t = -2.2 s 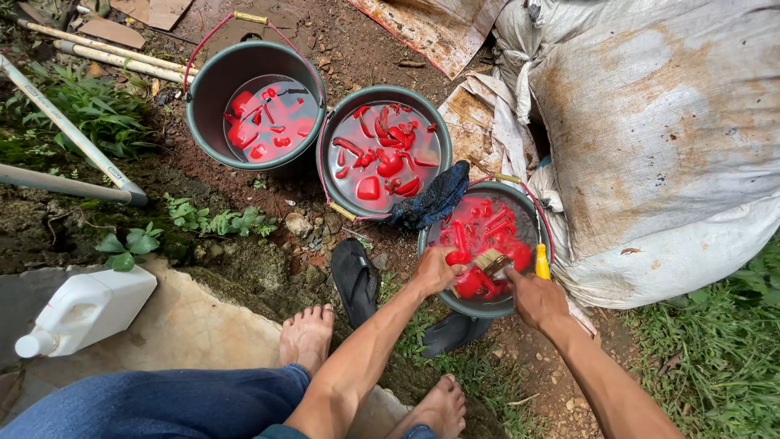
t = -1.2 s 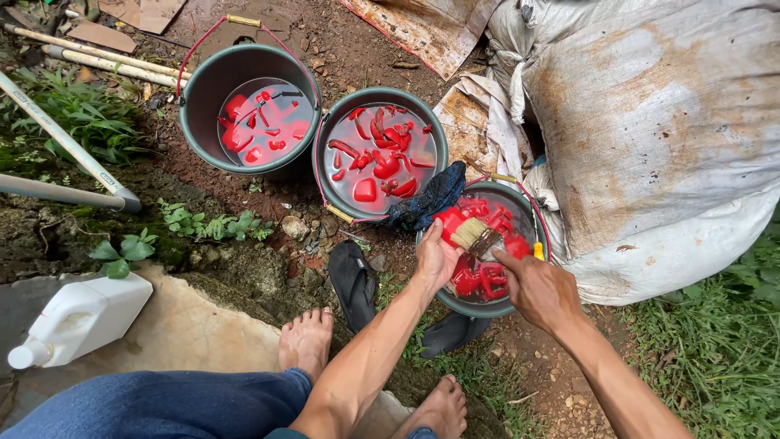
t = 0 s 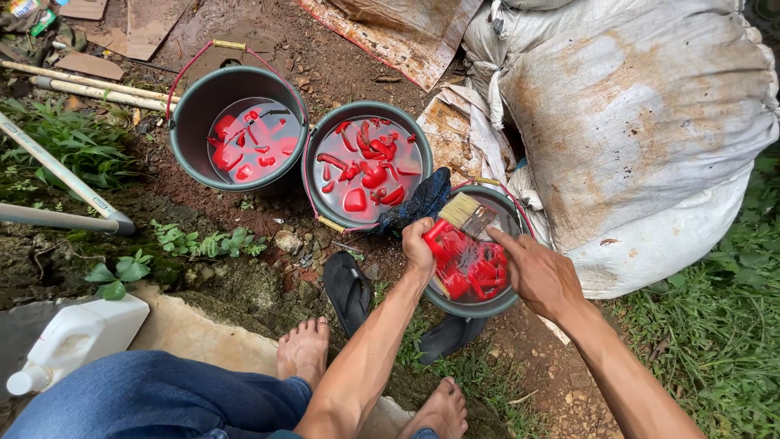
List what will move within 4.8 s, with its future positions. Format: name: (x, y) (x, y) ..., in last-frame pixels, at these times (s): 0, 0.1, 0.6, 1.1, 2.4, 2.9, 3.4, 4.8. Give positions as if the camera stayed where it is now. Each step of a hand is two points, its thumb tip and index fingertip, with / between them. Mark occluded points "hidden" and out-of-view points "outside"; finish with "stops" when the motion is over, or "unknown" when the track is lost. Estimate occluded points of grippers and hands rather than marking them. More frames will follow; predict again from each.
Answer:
paintbrush with pale bristles: (479, 222) (502, 205) (457, 243) (481, 216) (485, 274) (476, 265) (492, 250) (467, 248)
red plastic scoop-shaped piece: (441, 238) (439, 232) (434, 253) (434, 236) (447, 249) (455, 277) (450, 259) (449, 256)
left hand: (427, 225)/(428, 238) (426, 228)/(426, 242) (425, 225)/(431, 243) (418, 231)/(412, 243) (457, 262)/(453, 270) (444, 281)/(444, 281) (442, 274)/(447, 275) (443, 265)/(446, 263)
right hand: (514, 252)/(491, 234) (530, 246)/(511, 224) (495, 266)/(472, 247) (515, 247)/(495, 225) (514, 303)/(494, 280) (515, 297)/(496, 269) (520, 279)/(516, 271) (511, 280)/(495, 263)

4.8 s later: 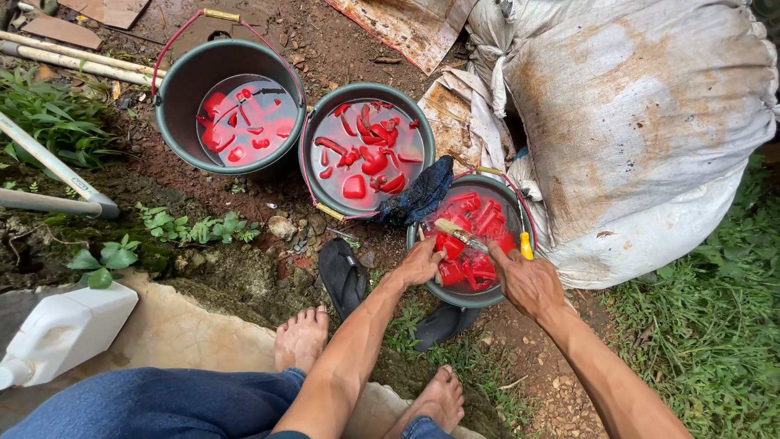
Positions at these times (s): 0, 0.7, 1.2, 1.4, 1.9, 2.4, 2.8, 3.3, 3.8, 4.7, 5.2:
paintbrush with pale bristles: (468, 239) (464, 243) (486, 262) (497, 246) (484, 240) (477, 230) (465, 238) (456, 248) (478, 248) hidden hidden
left hand: (443, 255)/(446, 253) (441, 253)/(444, 251) (442, 257)/(444, 257) (441, 253)/(442, 249) (437, 265)/(439, 258) (438, 262)/(441, 256) (438, 259)/(442, 251) (440, 258)/(446, 249) (441, 259)/(448, 251) (492, 217)/(495, 219) (519, 213)/(531, 209)
right hand: (512, 272)/(496, 254) (509, 269)/(489, 249) (512, 284)/(507, 283) (524, 279)/(518, 279) (500, 265)/(498, 259) (504, 266)/(496, 254) (493, 274)/(488, 265) (489, 275)/(483, 266) (510, 278)/(505, 267) (487, 247)/(497, 249) unknown

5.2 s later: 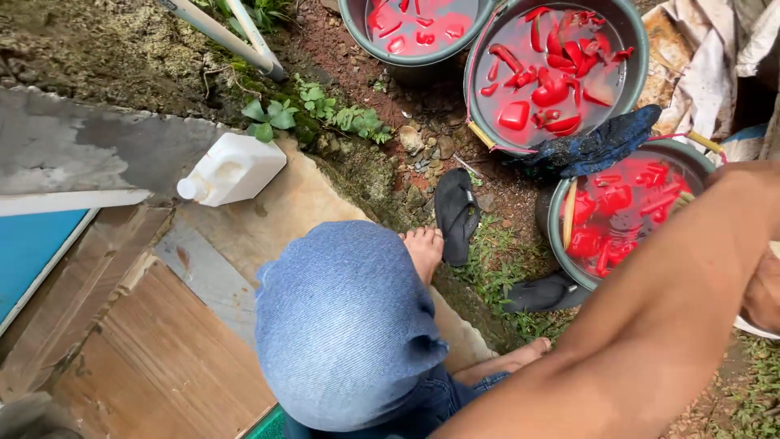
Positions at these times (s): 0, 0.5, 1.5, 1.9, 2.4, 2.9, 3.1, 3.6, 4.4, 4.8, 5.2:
paintbrush with pale bristles: hidden (706, 206) (682, 206) (694, 202) (719, 201) (722, 195) (677, 199) (675, 202) (635, 247) (636, 249) (659, 201)
red plastic scoop-shaped piece: hidden (642, 185) (631, 194) (649, 184) (658, 167) (636, 184) (621, 186) (616, 186) (598, 199) (588, 202) (587, 208)
left hand: (758, 205)/outside (624, 178)/(650, 170) (610, 194)/(619, 189) (649, 193)/(649, 176) (621, 185)/(633, 186) (618, 179)/(648, 157) (627, 172)/(655, 157) (623, 168)/(650, 153) (613, 184)/(610, 177) (595, 187)/(596, 182) (593, 194)/(604, 186)

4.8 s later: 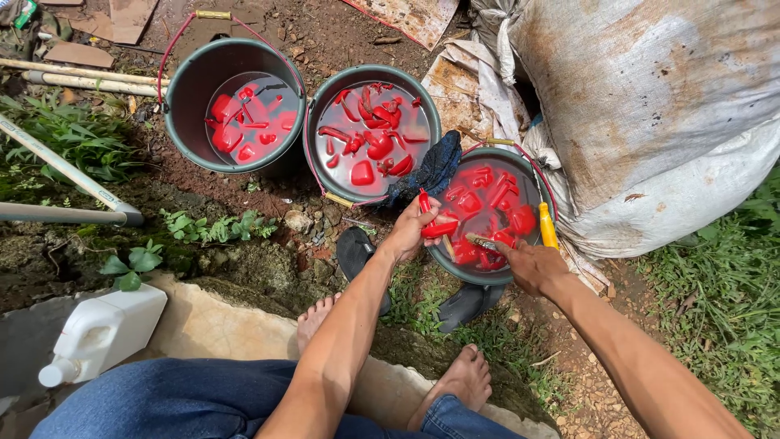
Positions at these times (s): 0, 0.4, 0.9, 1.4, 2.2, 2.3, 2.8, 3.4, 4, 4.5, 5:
paintbrush with pale bristles: (487, 244) (462, 210) (479, 205) (491, 203) (495, 191) (475, 204) (471, 199) (501, 174) (465, 188) (470, 187) (496, 169)
red plastic scoop-shaped piece: (438, 223) (441, 227) (448, 221) (451, 213) (434, 209) (432, 209) (429, 197) (444, 178) (430, 179) stops
left hand: (436, 210)/(436, 205) (439, 216)/(443, 206) (444, 213)/(449, 201) (441, 207)/(449, 206) (430, 203)/(431, 208) (430, 203)/(431, 207) (427, 189)/(431, 197) (435, 170)/(442, 184) (426, 175)/(434, 183) (426, 187)/(431, 188) (417, 179)/(421, 170)
right hand: (521, 260)/(499, 243) (502, 226)/(485, 211) (511, 221)/(499, 212) (517, 220)/(497, 217) (523, 215)/(512, 204) (517, 215)/(502, 203) (516, 215)/(500, 204) (527, 202)/(516, 188) (508, 206)/(492, 191) (512, 207)/(496, 189) (530, 203)/(519, 187)

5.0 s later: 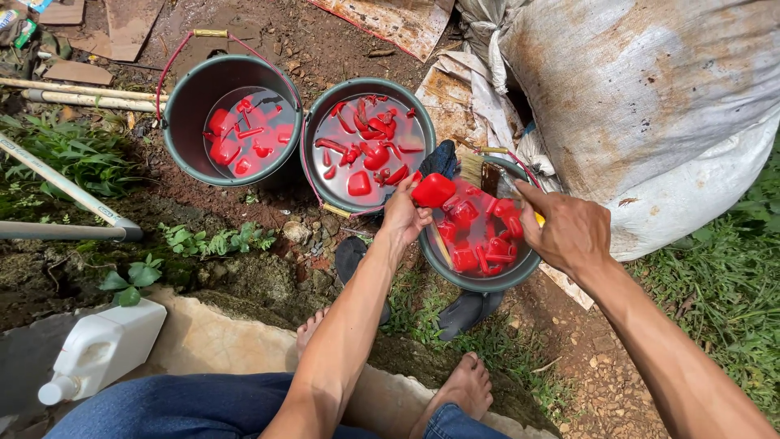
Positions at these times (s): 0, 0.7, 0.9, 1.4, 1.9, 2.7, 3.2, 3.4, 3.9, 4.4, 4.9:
paintbrush with pale bristles: (492, 178) (494, 191) (494, 189) (470, 196) (484, 197) (474, 199) (483, 182) (473, 188) (324, 160) (253, 111) (423, 158)
red plastic scoop-shaped piece: (431, 189) (429, 195) (434, 210) (444, 222) (445, 203) (438, 201) (440, 183) (443, 145) (321, 140) (264, 109) (272, 110)
left hand: (415, 189)/(419, 180) (415, 183)/(418, 165) (420, 196)/(424, 165) (431, 208)/(442, 180) (425, 207)/(439, 190) (418, 208)/(429, 198) (426, 190)/(429, 178) (425, 157)/(426, 147) (282, 147)/(282, 140) (216, 108)/(233, 130) (312, 171)/(314, 178)
right hand: (526, 212)/(515, 196) (535, 213)/(521, 196) (527, 221)/(517, 203) (510, 220)/(499, 204) (522, 218)/(512, 208) (507, 226)/(497, 214) (516, 221)/(510, 206) (500, 213)/(497, 205) (358, 178)/(356, 169) (280, 125)/(283, 118) (446, 173)/(448, 169)

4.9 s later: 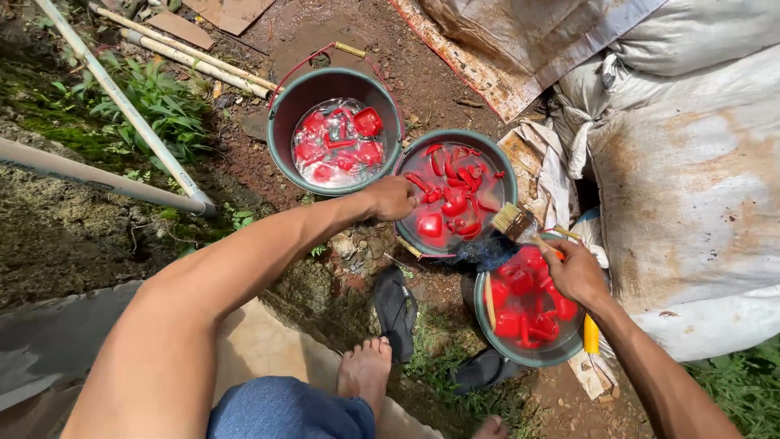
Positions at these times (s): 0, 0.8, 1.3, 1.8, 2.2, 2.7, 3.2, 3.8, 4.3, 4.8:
paintbrush with pale bristles: (522, 227) (575, 346) (579, 349) (623, 322) (605, 322) (570, 313) (547, 315) (542, 307) (541, 308) (567, 294)
narrow red plastic piece: hidden hidden hidden (564, 302) (556, 299) (528, 296) (507, 292) (513, 282) (516, 275) (522, 275)
left hand: (417, 208)/(411, 212) (537, 331)/(530, 325) (544, 344)/(535, 328) (548, 306)/(544, 298) (561, 308)/(554, 294) (530, 305)/(526, 294) (508, 302)/(509, 298) (509, 303)/(513, 301) (515, 298)/(515, 293) (519, 295)/(523, 288)
right hand: (543, 250)/(542, 244) (594, 370)/(588, 368) (595, 368)/(588, 369) (644, 368)/(640, 363) (642, 362)/(639, 358) (590, 347)/(588, 343) (554, 346)/(552, 334) (550, 334)/(546, 319) (559, 333)/(548, 322) (577, 331)/(562, 312)

